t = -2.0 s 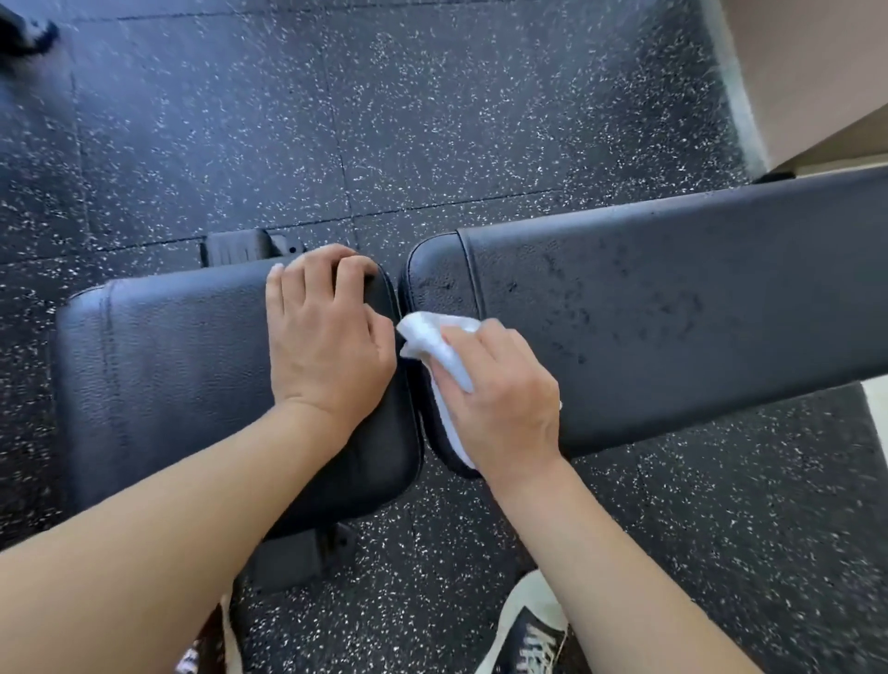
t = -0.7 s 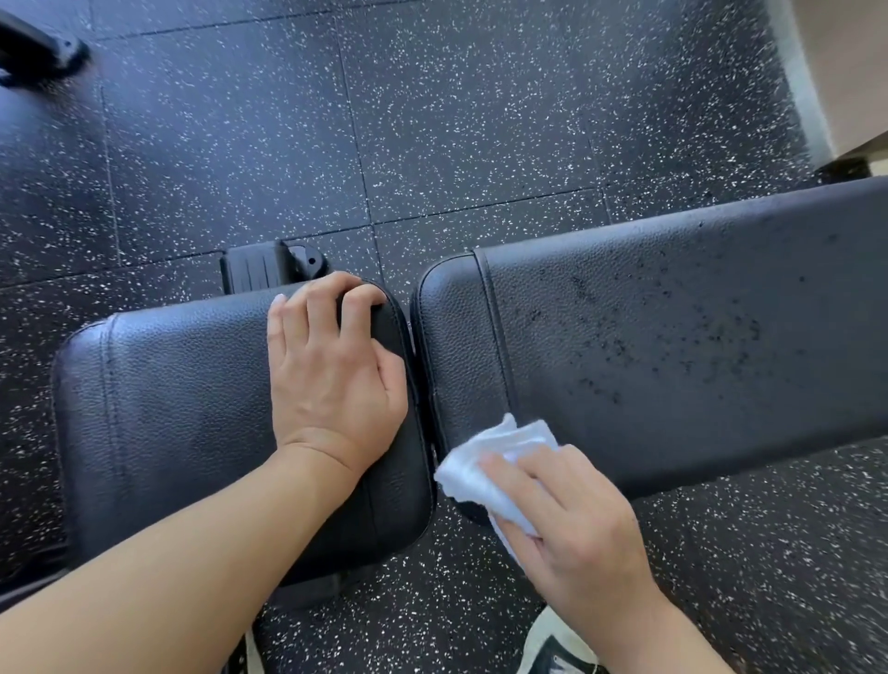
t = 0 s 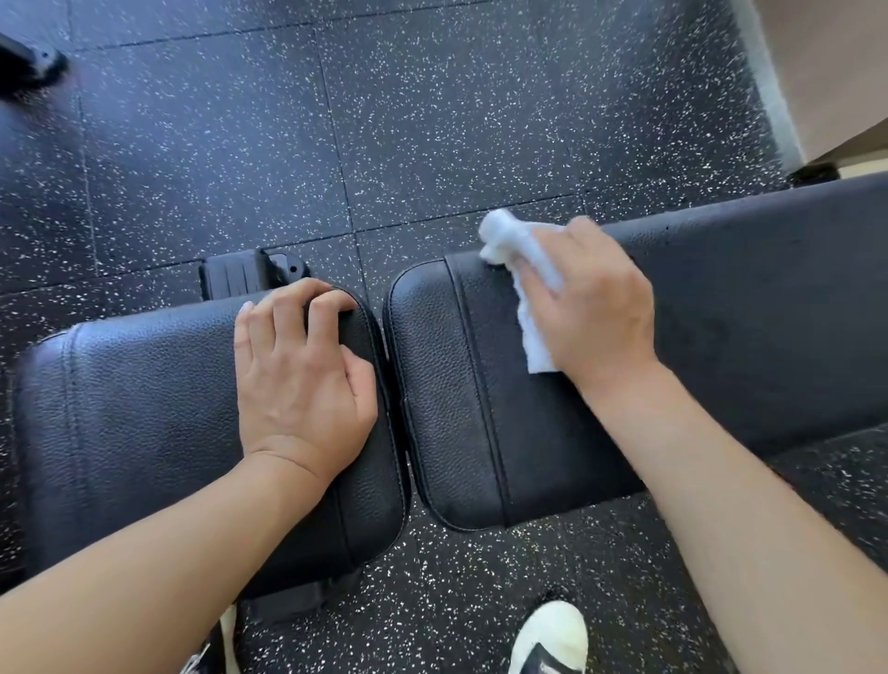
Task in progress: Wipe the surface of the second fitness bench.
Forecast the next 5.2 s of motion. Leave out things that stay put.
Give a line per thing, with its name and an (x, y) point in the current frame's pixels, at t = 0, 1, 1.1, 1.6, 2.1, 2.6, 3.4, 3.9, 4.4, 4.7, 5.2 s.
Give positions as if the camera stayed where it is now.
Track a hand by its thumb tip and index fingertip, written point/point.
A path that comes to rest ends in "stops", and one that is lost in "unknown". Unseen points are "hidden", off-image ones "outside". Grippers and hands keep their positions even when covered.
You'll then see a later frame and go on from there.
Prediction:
white cleaning cloth: (530, 260) (433, 363) (446, 380) (409, 389) (542, 373) (588, 372) (494, 444) (646, 411) (674, 234) (588, 396) (696, 246)
left hand: (341, 353)/(336, 306) (343, 348)/(339, 306) (338, 350)/(334, 307) (338, 352)/(340, 308) (358, 367)/(367, 301) (457, 380)/(472, 321) (450, 377)/(468, 320) (457, 379)/(469, 318) (455, 379)/(466, 316) (453, 379)/(465, 318) (454, 377)/(462, 311)
right hand: (524, 263)/(534, 261) (440, 362)/(438, 340) (452, 374)/(446, 350) (418, 390)/(420, 376) (535, 378)/(540, 359) (587, 371)/(593, 357) (495, 455)/(496, 422) (644, 416)/(642, 396) (670, 237)/(679, 234) (589, 402)/(585, 375) (698, 249)/(695, 241)

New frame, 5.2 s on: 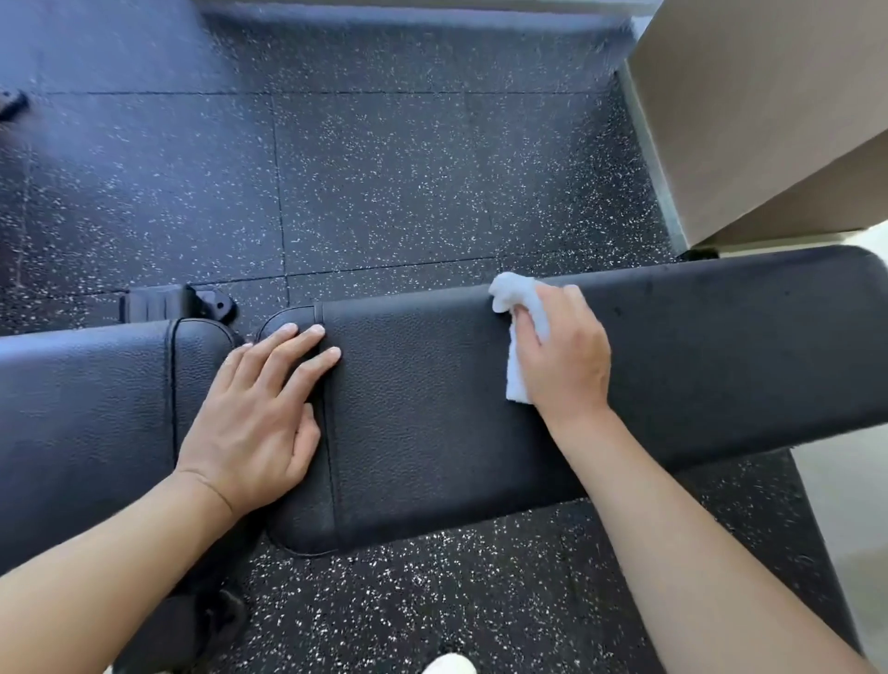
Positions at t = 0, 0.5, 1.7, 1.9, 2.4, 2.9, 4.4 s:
white cleaning cloth: (527, 308) (352, 419) (465, 458) (572, 478) (491, 271) (604, 321) (599, 274)
left hand: (309, 409)/(327, 351) (313, 410)/(328, 353) (394, 422)/(394, 364) (450, 403)/(437, 358) stops
right hand: (524, 311)/(530, 305) (370, 430)/(367, 405) (473, 457)/(467, 444) (580, 481)/(568, 461) (493, 268)/(506, 273) (596, 316)/(601, 314) (593, 275)/(601, 284)

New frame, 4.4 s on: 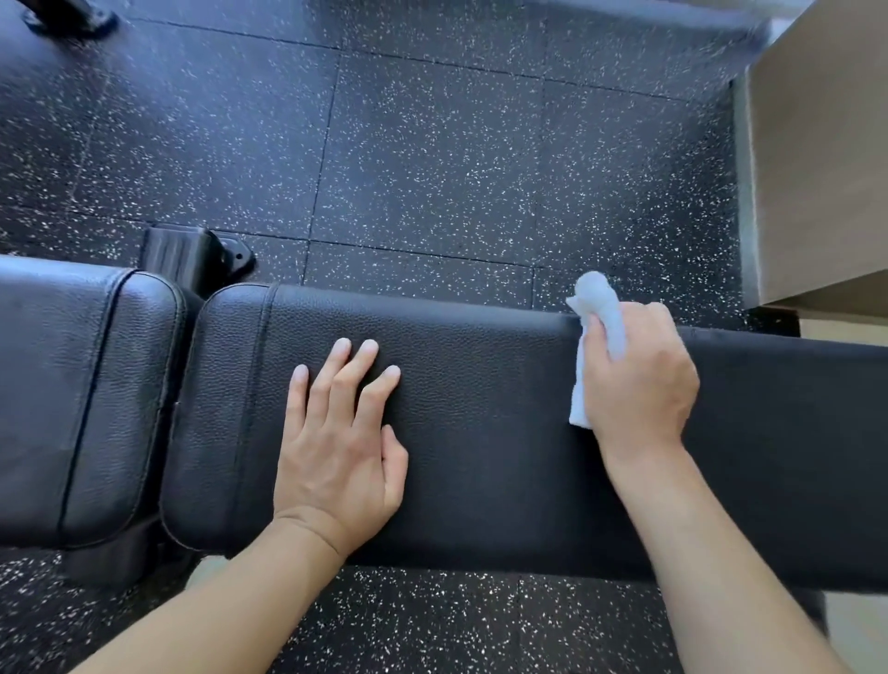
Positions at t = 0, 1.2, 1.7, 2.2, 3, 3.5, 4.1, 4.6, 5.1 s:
white cleaning cloth: (604, 322) (516, 456) (406, 368) (647, 459) (677, 571) (646, 300) (743, 410) (688, 383) (612, 318)
left hand: (384, 427)/(383, 368) (384, 425)/(380, 369) (383, 425)/(378, 367) (391, 436)/(403, 370) (584, 388)/(598, 335) (586, 383)/(589, 323) (582, 384)/(585, 323) stops
right hand: (596, 322)/(604, 334) (527, 452)/(525, 440) (422, 381)/(429, 375) (641, 449)/(630, 430) (672, 567)/(679, 542) (658, 294)/(658, 297) (747, 404)/(759, 396) (689, 380)/(701, 351) (617, 328)/(620, 323)

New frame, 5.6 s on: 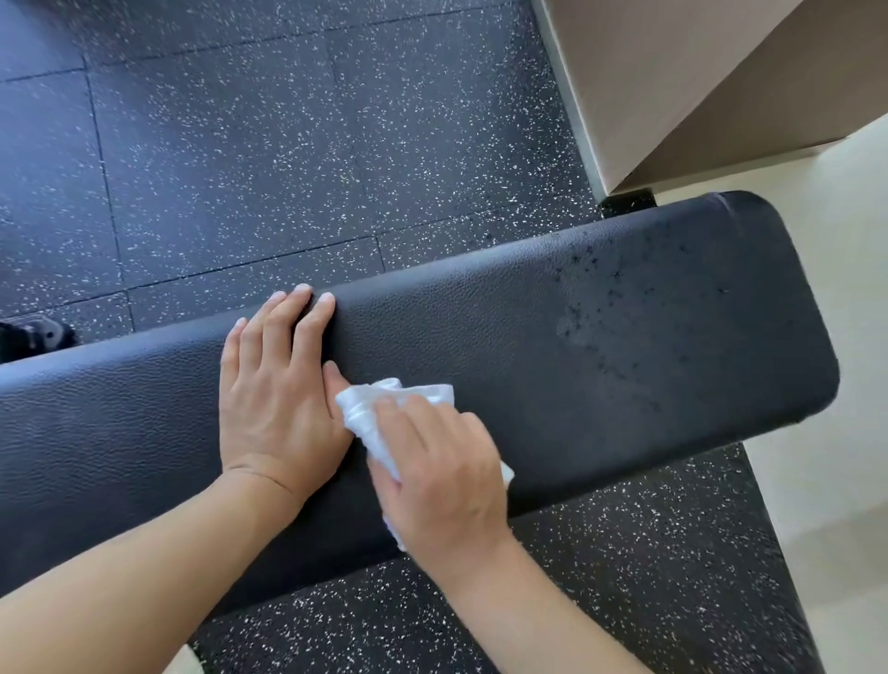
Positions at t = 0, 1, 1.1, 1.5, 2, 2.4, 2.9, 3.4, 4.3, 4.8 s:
white cleaning cloth: (372, 428) (363, 459) (400, 463) (560, 423) (599, 445) (575, 442) (664, 434) (565, 231) (542, 215) (661, 242)
left hand: (325, 366)/(314, 298) (330, 364)/(316, 301) (331, 365)/(316, 300) (334, 365)/(321, 302) (413, 341)/(440, 279) (467, 361)/(444, 294) (469, 360)/(441, 293) (460, 361)/(435, 294) stops
right hand: (393, 424)/(392, 425) (376, 466)/(378, 457) (424, 464)/(404, 446) (566, 417)/(545, 398) (611, 443)/(603, 425) (586, 446)/(586, 443) (684, 429)/(675, 418) (568, 231)/(579, 239) (557, 213)/(551, 220) (668, 237)/(662, 241)

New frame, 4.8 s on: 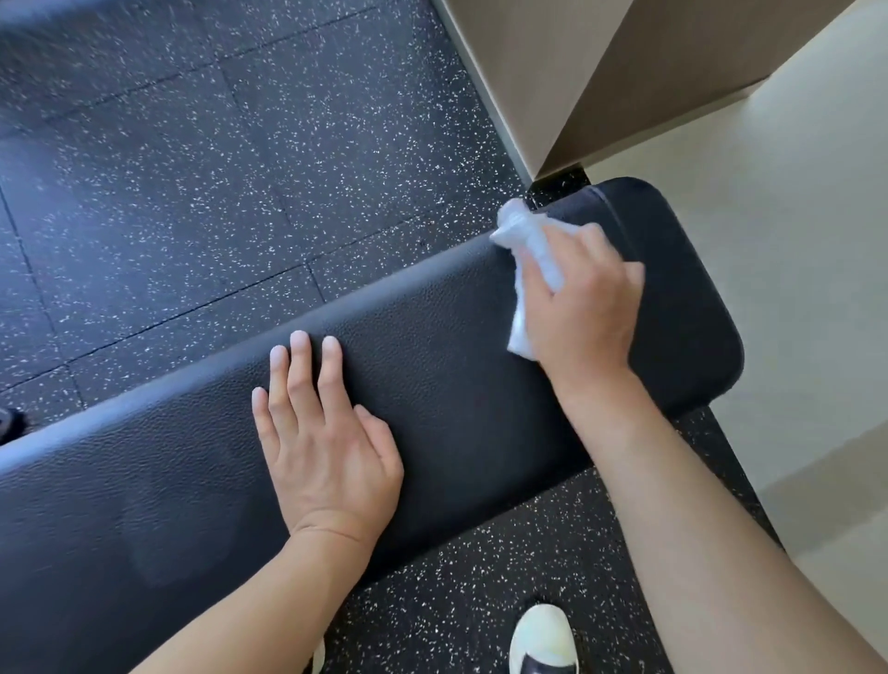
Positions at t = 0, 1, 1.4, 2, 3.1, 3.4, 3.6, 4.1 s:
white cleaning cloth: (534, 252) (524, 312) (446, 388) (403, 311) (633, 395) (545, 218) (521, 198) (619, 305)
left hand: (352, 411)/(315, 345) (354, 407)/(316, 343) (355, 409)/(319, 345) (352, 408)/(320, 343) (461, 329)/(458, 266) stops
right hand: (537, 247)/(537, 249) (531, 309)/(523, 303) (466, 387)/(454, 367) (406, 309)/(403, 289) (659, 392)/(641, 364) (565, 226)/(560, 212) (549, 210)/(533, 201) (633, 306)/(629, 298)

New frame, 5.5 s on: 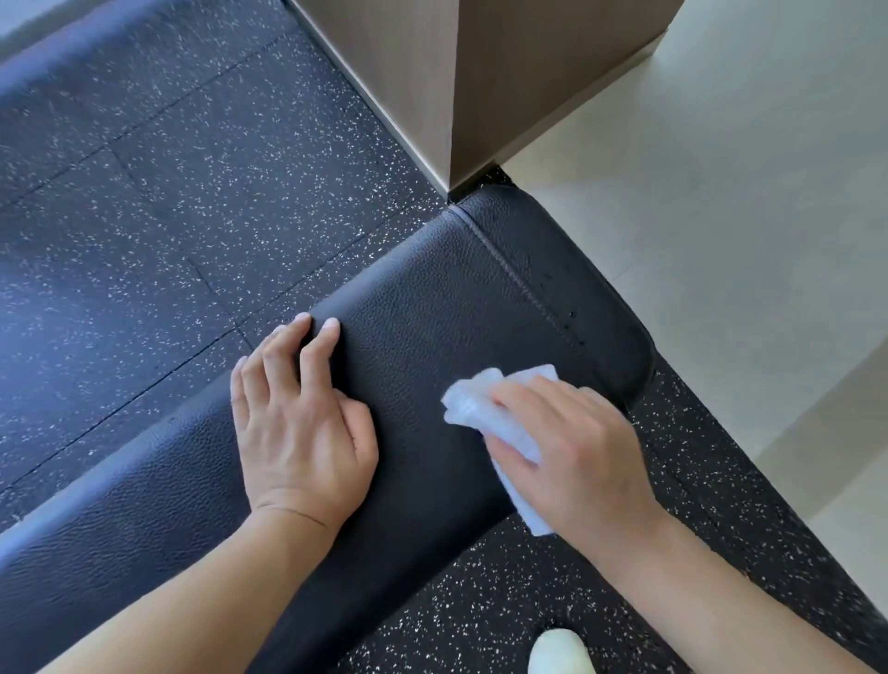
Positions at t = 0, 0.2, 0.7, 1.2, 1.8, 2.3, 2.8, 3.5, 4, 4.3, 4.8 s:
white cleaning cloth: (502, 425) (525, 392) (400, 246) (445, 421) (620, 371) (460, 205) (532, 301) (418, 185) (509, 250) (439, 207) (529, 168)
left hand: (333, 396)/(319, 328) (333, 397)/(318, 329) (334, 397)/(320, 330) (345, 401)/(336, 329) (456, 326)/(451, 271) (453, 323)/(447, 266) (452, 330)/(446, 270) (454, 327)/(444, 271) (451, 326)/(445, 267) (449, 333)/(447, 267) (447, 332)/(447, 270)
right hand: (505, 408)/(502, 404) (523, 369)/(532, 368) (401, 244)/(422, 242) (455, 416)/(461, 408) (614, 365)/(615, 347) (474, 205)/(482, 200) (540, 300)/(540, 284) (421, 174)/(437, 182) (506, 244)/(506, 235) (416, 192)/(464, 187) (509, 162)/(530, 194)

